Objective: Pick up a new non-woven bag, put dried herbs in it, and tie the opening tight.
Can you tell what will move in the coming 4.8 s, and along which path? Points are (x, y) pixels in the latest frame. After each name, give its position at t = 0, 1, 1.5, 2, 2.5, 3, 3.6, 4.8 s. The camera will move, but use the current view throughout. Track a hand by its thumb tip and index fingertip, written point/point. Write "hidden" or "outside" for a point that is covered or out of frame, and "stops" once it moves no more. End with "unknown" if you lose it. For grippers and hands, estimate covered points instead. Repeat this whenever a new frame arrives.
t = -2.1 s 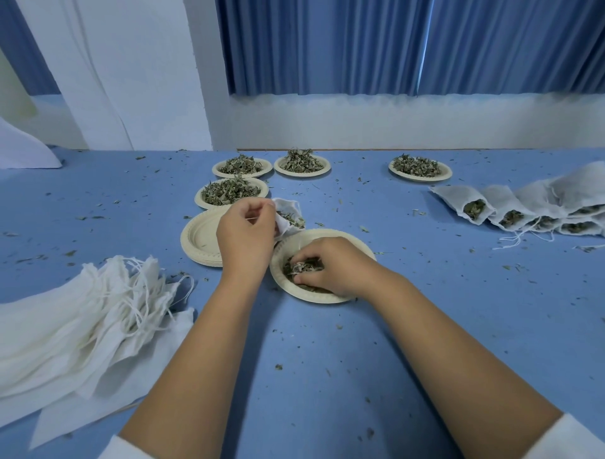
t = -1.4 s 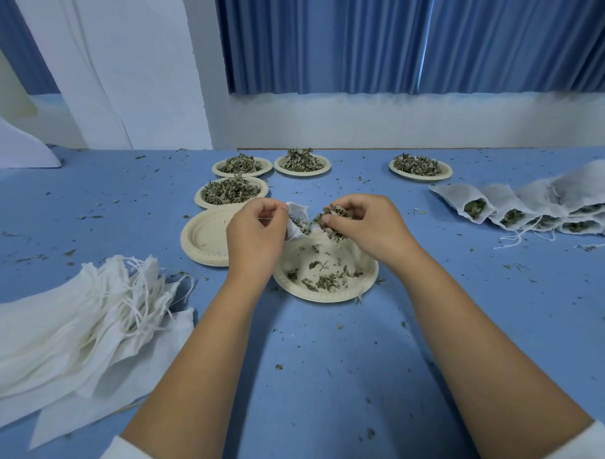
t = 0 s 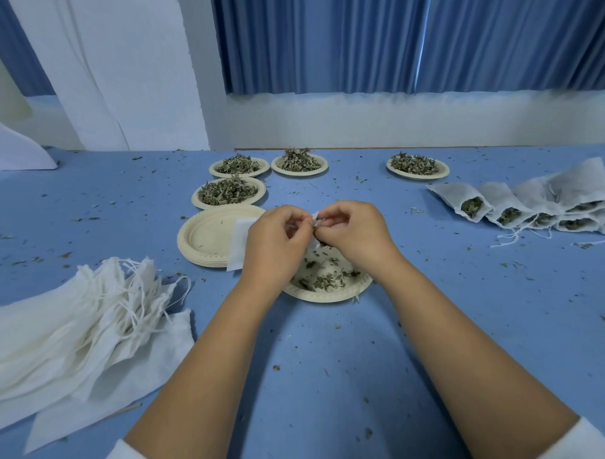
white non-woven drawstring bag: (248, 241) (292, 224) (309, 230) (301, 224) (302, 234) (262, 219) (297, 232) (281, 219)
left hand: (308, 218)/(312, 221) (282, 203)/(288, 204) (303, 214)/(313, 214) (284, 205)/(291, 208) (289, 215)/(295, 219) (300, 237)/(303, 242) (281, 215)/(287, 218) (299, 244)/(301, 249)
right hand: (314, 229)/(316, 220) (330, 229)/(303, 221) (309, 252)/(305, 249) (316, 212)/(319, 210) (354, 214)/(345, 204) (316, 245)/(320, 261) (310, 222)/(309, 227) (314, 241)/(316, 251)

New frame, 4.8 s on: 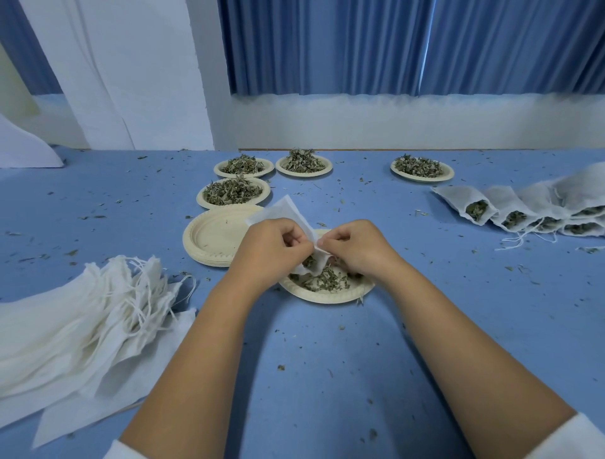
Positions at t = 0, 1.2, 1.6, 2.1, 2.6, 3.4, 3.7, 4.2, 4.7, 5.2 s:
white non-woven drawstring bag: (286, 220) (300, 215) (296, 214) (299, 216) (300, 218) (300, 218) (302, 219) (309, 226) (306, 230) (252, 238)
pinch of dried herbs: hidden (322, 281) (322, 281) (322, 281) (317, 274) (308, 276) (328, 214) (323, 212) (318, 224) (322, 234)
left hand: (304, 245)/(306, 249) (282, 204)/(289, 208) (278, 205)/(284, 207) (280, 206)/(286, 210) (283, 209)/(289, 213) (284, 209)/(289, 210) (286, 206)/(291, 207) (296, 212)/(303, 212) (297, 213)/(304, 213) (307, 221)/(312, 227)
right hand: (319, 242)/(320, 252) (333, 240)/(312, 246) (321, 254)/(302, 265) (318, 263)/(298, 279) (303, 283)/(298, 261) (298, 285)/(290, 286) (317, 212)/(315, 206) (314, 209)/(311, 202) (309, 227)/(305, 220) (334, 237)/(311, 236)

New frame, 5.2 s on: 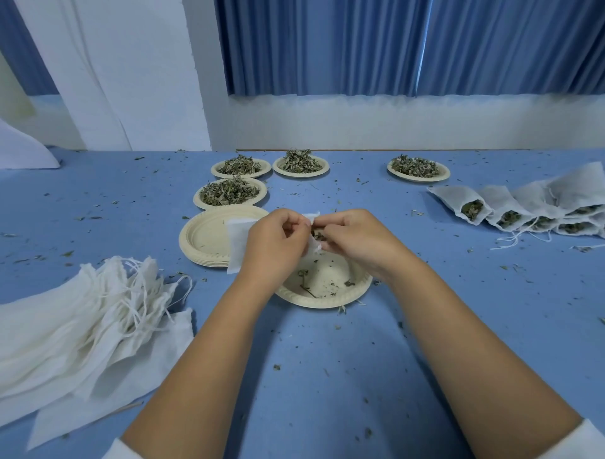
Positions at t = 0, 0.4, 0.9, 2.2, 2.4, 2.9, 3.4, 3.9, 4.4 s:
white non-woven drawstring bag: (248, 238) (310, 235) (302, 224) (294, 221) (296, 221) (307, 233) (307, 231) (309, 234) (306, 230)
left hand: (303, 221)/(308, 227) (303, 219)/(312, 223) (289, 210)/(297, 211) (278, 206)/(284, 208) (278, 207)/(284, 209) (296, 213)/(303, 216) (292, 213)/(300, 215) (303, 215)/(310, 220) (287, 213)/(296, 215)
right hand: (330, 238)/(307, 236) (314, 227)/(310, 222) (312, 221)/(303, 220) (311, 285)/(302, 292) (312, 284)/(308, 289) (310, 223)/(305, 221) (317, 225)/(304, 222) (313, 233)/(315, 248) (349, 281)/(345, 270)

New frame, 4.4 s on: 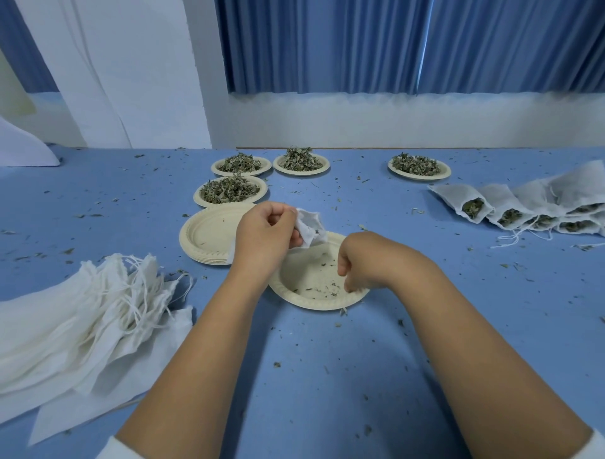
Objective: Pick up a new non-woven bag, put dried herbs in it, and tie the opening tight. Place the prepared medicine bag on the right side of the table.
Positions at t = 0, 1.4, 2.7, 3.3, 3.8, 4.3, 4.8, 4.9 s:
white non-woven drawstring bag: (306, 228) (306, 225) (331, 216) (364, 194) (389, 191) (431, 195) stops
left hand: (288, 211)/(296, 213) (298, 209)/(307, 211) (325, 203)/(318, 205) (355, 211)/(367, 191) (397, 203)/(403, 204) (429, 214)/(424, 210) (366, 201)/(368, 191) (345, 209)/(349, 200)
right hand: (350, 279)/(346, 268) (311, 227)/(302, 234) (321, 209)/(332, 225) (364, 202)/(356, 198) (412, 198)/(412, 204) (442, 212)/(438, 212) (420, 195)/(444, 168) (397, 201)/(408, 180)

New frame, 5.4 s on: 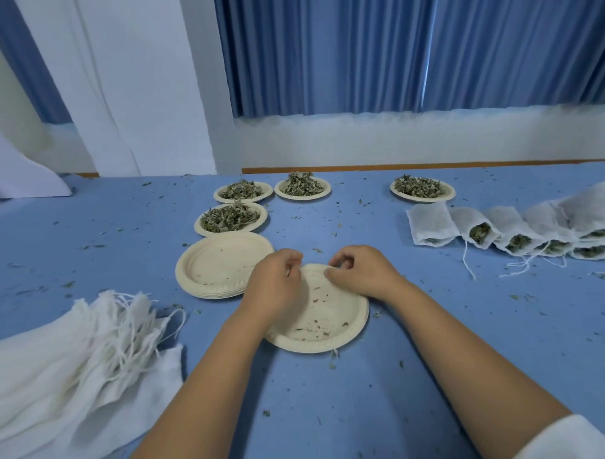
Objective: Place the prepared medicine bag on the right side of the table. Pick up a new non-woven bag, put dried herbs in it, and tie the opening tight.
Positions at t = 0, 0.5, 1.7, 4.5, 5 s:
white non-woven drawstring bag: hidden hidden (41, 344) (23, 356) (48, 301)
beige paper plate: (315, 309) (282, 257) (220, 262) stops
paper plate heaped with dried herbs: (231, 219) (231, 219) (224, 219) (314, 315) (314, 315)
left hand: (290, 265)/(300, 254) (238, 239)/(240, 223) (237, 258)/(242, 263) unknown
right hand: (326, 268)/(330, 268) (317, 240)/(318, 243) (257, 224)/(253, 224) (81, 310)/(98, 306) (102, 251)/(105, 253)

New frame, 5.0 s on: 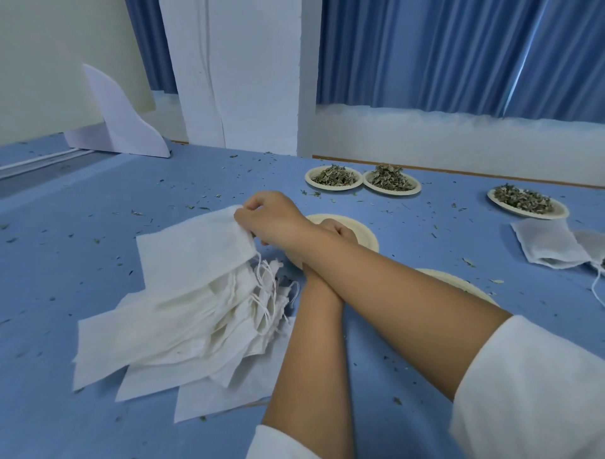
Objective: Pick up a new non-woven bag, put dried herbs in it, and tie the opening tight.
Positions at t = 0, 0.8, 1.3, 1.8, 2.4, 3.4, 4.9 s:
white non-woven drawstring bag: (196, 251) (410, 225) (441, 264) (439, 265) (429, 264) (406, 251) (407, 251)
right hand: (240, 214)/(244, 216) (460, 217)/(455, 222) (448, 243)/(454, 248) (461, 262)/(453, 249) (443, 261)/(426, 250) (416, 278)/(414, 294) (437, 281)/(441, 278)

